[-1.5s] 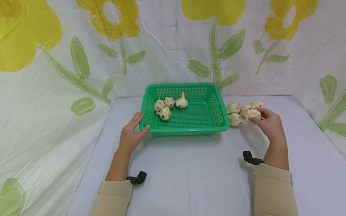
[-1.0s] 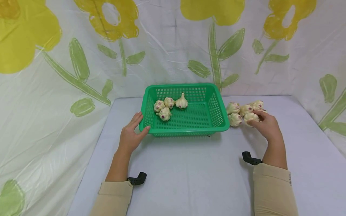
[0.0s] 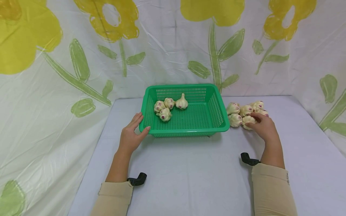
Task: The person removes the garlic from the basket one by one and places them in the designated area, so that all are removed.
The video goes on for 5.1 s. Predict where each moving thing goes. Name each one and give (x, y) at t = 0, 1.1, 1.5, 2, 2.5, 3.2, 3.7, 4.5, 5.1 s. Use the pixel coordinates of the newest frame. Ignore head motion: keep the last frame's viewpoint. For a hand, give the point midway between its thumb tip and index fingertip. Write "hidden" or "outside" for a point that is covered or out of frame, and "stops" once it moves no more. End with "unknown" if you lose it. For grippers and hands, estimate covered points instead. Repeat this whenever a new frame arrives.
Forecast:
right hand: (246, 119) (245, 118) (246, 118) (246, 117) (246, 117) (245, 115) (245, 111) (200, 106) (167, 109)

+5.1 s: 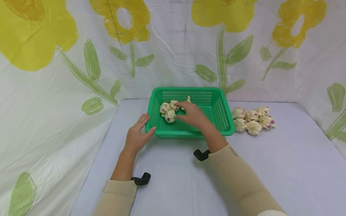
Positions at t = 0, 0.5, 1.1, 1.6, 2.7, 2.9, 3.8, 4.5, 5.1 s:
garlic bulb: (170, 116) (169, 116) (170, 117) (170, 121) stops
right hand: (173, 111) (166, 112) (167, 117) (168, 117) (167, 121) (167, 122) stops

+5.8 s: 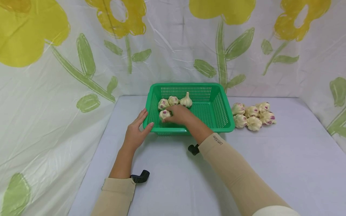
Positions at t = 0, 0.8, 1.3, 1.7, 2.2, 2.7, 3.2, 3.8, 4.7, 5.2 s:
garlic bulb: (165, 115) (164, 109) (169, 102) (191, 100) (236, 101) (264, 103) (289, 114) (286, 123) (284, 124) (283, 124)
right hand: (161, 115) (160, 109) (167, 101) (189, 98) (234, 98) (263, 100) (287, 111) (284, 121) (284, 121) unknown

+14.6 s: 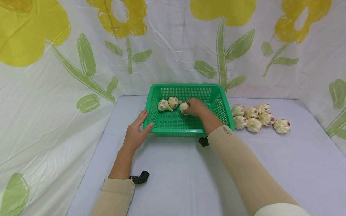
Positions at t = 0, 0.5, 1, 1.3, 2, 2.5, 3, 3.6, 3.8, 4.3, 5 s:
garlic bulb: (184, 108) (184, 108) (181, 108) (180, 107) (178, 106) (178, 102) (203, 101) (258, 110) (269, 116) (275, 129) (269, 134)
right hand: (181, 107) (180, 107) (178, 106) (177, 107) (174, 105) (174, 102) (200, 99) (256, 108) (269, 113) (276, 127) (270, 130)

